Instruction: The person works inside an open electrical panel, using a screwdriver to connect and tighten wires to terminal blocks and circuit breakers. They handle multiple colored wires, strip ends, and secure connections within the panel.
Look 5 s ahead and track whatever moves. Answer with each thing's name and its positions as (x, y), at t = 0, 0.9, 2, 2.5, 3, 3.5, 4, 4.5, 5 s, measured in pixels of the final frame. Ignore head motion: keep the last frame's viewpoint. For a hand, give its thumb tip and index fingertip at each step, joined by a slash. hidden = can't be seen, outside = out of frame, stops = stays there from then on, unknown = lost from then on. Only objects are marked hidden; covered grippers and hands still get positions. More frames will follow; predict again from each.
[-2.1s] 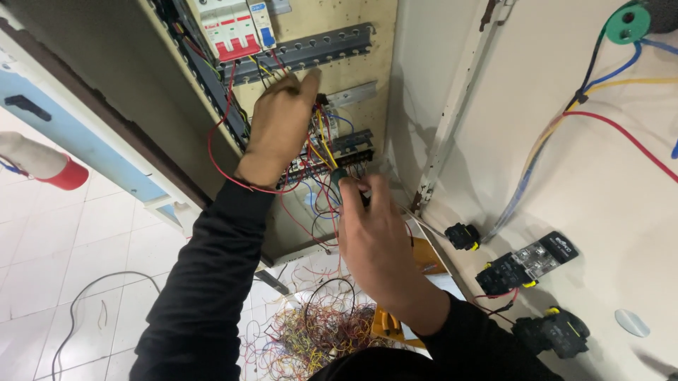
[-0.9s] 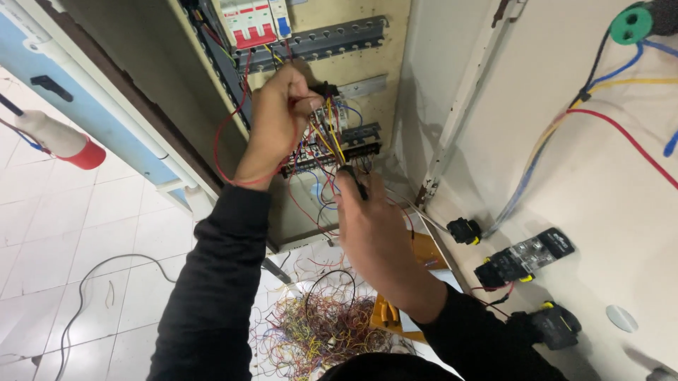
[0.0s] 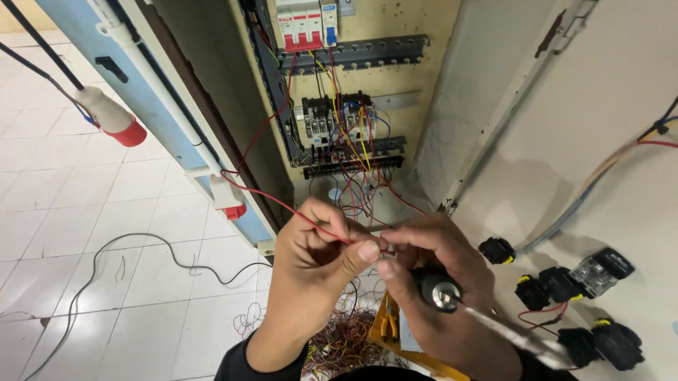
green-handled screwdriver: (449, 298) (458, 331) (494, 327) outside outside outside (461, 341) (418, 245) (367, 178)
long red wire: (227, 175) (220, 185) (249, 202) (232, 221) (246, 225) (253, 221) (264, 205) (281, 124) (275, 129)
left hand: (376, 246)/(345, 241) (312, 248)/(285, 268) (371, 317)/(333, 323) (338, 308)/(299, 327) (354, 314)/(318, 331) (359, 311)/(325, 330) (376, 325)/(369, 304) (315, 172)/(333, 165) (336, 105)/(347, 91)
right hand: (387, 265)/(391, 238) (421, 269)/(429, 251) (413, 345)/(408, 342) (392, 349)/(384, 310) (386, 360)/(390, 341) (388, 341)/(394, 328) (401, 314)/(402, 314) (414, 276)/(394, 262) (372, 215)/(373, 174)

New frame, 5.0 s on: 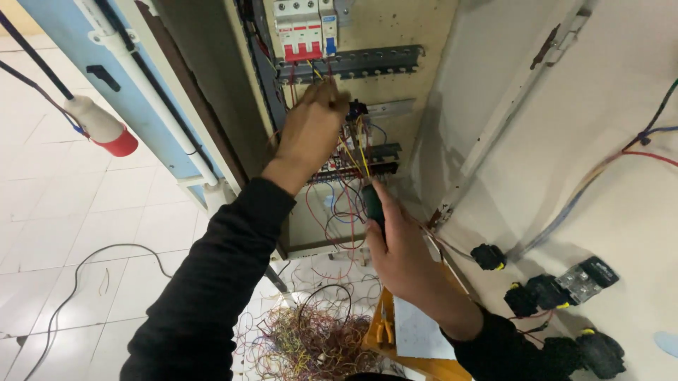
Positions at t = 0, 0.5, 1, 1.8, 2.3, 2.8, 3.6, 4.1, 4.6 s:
green-handled screwdriver: (367, 185) (367, 182) (371, 186) (373, 188) (371, 184) (371, 183) (376, 182) (376, 172) (372, 175)
left hand: (334, 112)/(345, 98) (346, 113)/(346, 111) (343, 114)/(347, 108) (344, 116)/(347, 111) (348, 117)/(345, 113) (349, 109)/(342, 111) (346, 116)/(343, 115) (352, 115)/(350, 111) (346, 118)/(351, 111)
right hand: (372, 222)/(372, 181) (373, 218)/(372, 180) (373, 225)/(377, 184) (376, 227)/(378, 183) (372, 222)/(378, 179) (373, 222)/(377, 178) (378, 211)/(390, 178) (378, 196)/(384, 183) (372, 201)/(383, 179)

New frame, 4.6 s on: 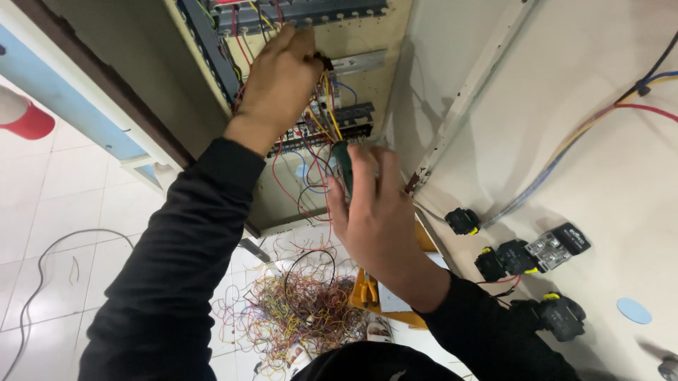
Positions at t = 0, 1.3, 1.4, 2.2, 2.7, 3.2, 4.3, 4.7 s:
green-handled screwdriver: (338, 146) (341, 148) (340, 150) (339, 158) (339, 163) (330, 164) (322, 159) (323, 158)
long red wire: (234, 102) (232, 103) (232, 103) (233, 93) (242, 83) (238, 103) hidden hidden
left hand: (306, 76)/(311, 67) (295, 77)/(321, 66) (300, 76)/(323, 67) (312, 63)/(325, 64) (311, 66)/(328, 62) (310, 80)/(324, 57) (287, 75)/(291, 83) (284, 81)/(281, 89)
right hand: (339, 177)/(350, 151) (352, 180)/(345, 169) (351, 184)/(343, 168) (339, 185)/(353, 175) (337, 181)/(349, 182) (330, 178)/(331, 180) (329, 166)/(317, 180) (317, 169)/(326, 173)

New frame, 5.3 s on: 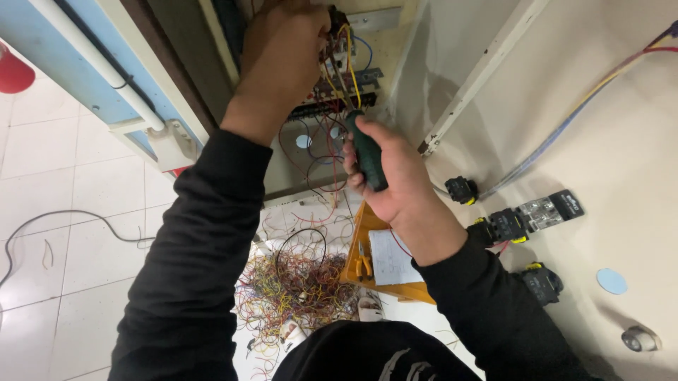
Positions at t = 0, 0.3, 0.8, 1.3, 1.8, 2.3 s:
green-handled screwdriver: (355, 115) (354, 119) (355, 145) (417, 264) (464, 289) (463, 290)
left hand: (299, 37)/(299, 49) (300, 35)/(305, 54) (305, 68)/(314, 34) (298, 178)/(293, 166) (333, 125)/(308, 113) (330, 176)/(329, 189)
right hand: (356, 122)/(356, 133) (361, 123)/(353, 131) (359, 148)/(351, 161) (428, 281)/(423, 267) (469, 286)/(469, 292) (477, 292)/(462, 284)

